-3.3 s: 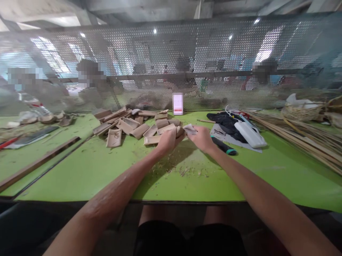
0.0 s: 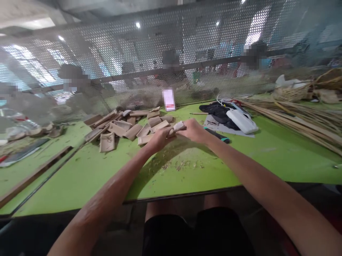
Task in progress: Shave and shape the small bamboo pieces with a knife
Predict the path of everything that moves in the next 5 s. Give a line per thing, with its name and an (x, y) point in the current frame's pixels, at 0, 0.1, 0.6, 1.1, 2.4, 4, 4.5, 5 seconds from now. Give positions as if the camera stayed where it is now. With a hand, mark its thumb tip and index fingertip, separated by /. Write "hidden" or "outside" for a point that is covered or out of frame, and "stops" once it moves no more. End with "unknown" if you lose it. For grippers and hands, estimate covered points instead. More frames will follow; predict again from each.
right hand: (178, 132)/(183, 134) (179, 133)/(183, 134) (178, 131)/(183, 134) (184, 127)/(187, 129) (182, 129)/(174, 133) (183, 129)/(174, 132) (183, 131)/(175, 133) (183, 131)/(177, 134)

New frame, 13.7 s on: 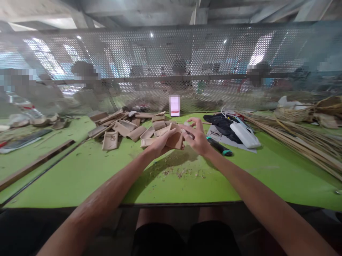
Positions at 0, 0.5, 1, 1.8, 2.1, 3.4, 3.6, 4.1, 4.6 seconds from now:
grey sandpaper piece: (188, 130) (191, 131) (191, 129) (184, 131) (183, 132) (182, 135) (192, 126) (184, 133) (194, 126)
right hand: (184, 131)/(177, 126) (186, 130)/(183, 120) (187, 129)/(186, 118) (183, 134)/(176, 134) (183, 133)/(177, 134) (184, 134)/(178, 137) (193, 128)/(187, 128) (185, 132)/(179, 130) (192, 126)/(189, 126)

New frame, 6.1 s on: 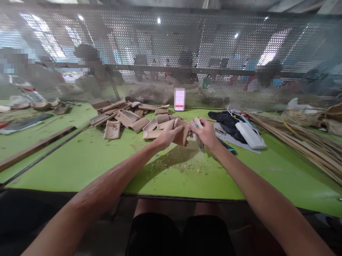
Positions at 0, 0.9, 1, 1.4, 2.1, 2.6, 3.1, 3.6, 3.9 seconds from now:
small curved bamboo piece: (181, 132) (179, 131) (180, 130) (180, 133) (180, 134) (179, 138) stops
left hand: (185, 125)/(184, 125) (185, 125)/(182, 125) (186, 124)/(183, 123) (186, 126)/(182, 125) (185, 128)/(182, 128) (185, 128)/(179, 133) stops
right hand: (188, 124)/(193, 124) (186, 126)/(195, 126) (188, 122)/(196, 123) (185, 128)/(193, 128) (188, 128)/(194, 129) (187, 132)/(191, 133) (186, 132)/(189, 133) (186, 133)/(193, 135) (185, 133)/(192, 135)

